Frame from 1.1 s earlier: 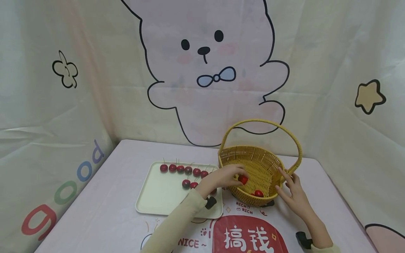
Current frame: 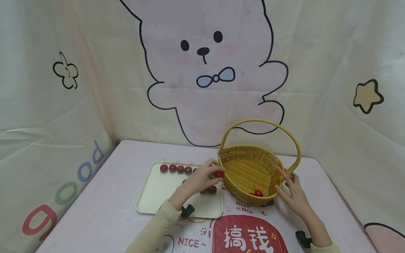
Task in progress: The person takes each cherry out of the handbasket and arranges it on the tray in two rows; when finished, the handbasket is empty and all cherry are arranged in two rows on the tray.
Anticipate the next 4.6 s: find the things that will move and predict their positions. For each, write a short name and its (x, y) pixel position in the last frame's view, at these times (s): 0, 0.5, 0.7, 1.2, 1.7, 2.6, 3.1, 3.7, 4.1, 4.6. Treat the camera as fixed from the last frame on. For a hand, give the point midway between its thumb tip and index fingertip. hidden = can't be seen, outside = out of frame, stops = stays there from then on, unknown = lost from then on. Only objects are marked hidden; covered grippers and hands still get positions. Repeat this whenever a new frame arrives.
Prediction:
red cherry: (219, 174) (202, 171) (195, 171) (181, 175) (178, 180) stops
left hand: (226, 177) (206, 173) (200, 172) (187, 178) (182, 182) (182, 183) (183, 181) (194, 183) (213, 188) (241, 187)

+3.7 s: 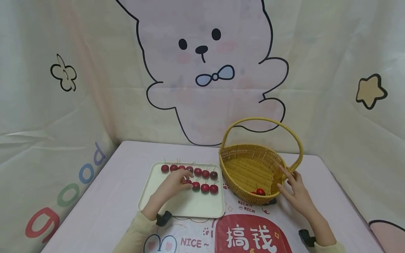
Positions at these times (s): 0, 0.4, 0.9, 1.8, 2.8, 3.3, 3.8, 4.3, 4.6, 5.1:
bright red cherry: (260, 192) (260, 192) (260, 192) (260, 192) (261, 191) (261, 184) (253, 181) (244, 180) (235, 179) (216, 176)
left hand: (195, 183) (215, 188) (243, 186) (264, 192) (266, 194) (267, 186) (258, 182) (248, 181) (239, 181) (220, 178)

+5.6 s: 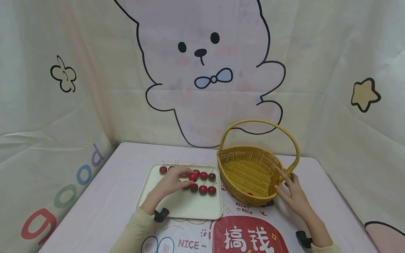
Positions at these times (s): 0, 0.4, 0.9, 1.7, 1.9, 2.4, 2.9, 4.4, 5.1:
bright red cherry: (193, 177) (181, 177) (171, 179) (169, 182) stops
left hand: (196, 179) (183, 179) (174, 181) (171, 183) (171, 183) (173, 181) (183, 178) (251, 181) (258, 191)

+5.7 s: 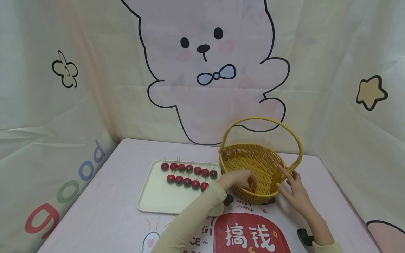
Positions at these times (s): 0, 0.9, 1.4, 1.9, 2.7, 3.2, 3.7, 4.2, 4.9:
dark red cherry: (252, 190) (255, 187) (256, 182) (252, 175) (232, 174) (217, 174) (199, 174) (182, 175) (166, 171)
left hand: (258, 192) (260, 189) (261, 184) (259, 178) (239, 176) (224, 177) (204, 177) (187, 177) (170, 174)

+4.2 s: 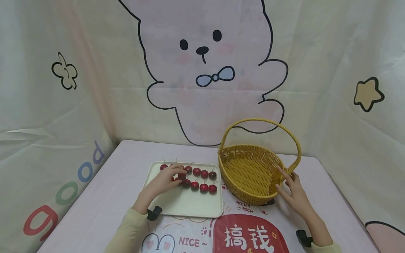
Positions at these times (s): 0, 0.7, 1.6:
dark red cherry: (182, 176) (165, 173) (161, 178)
left hand: (186, 178) (169, 175) (165, 180)

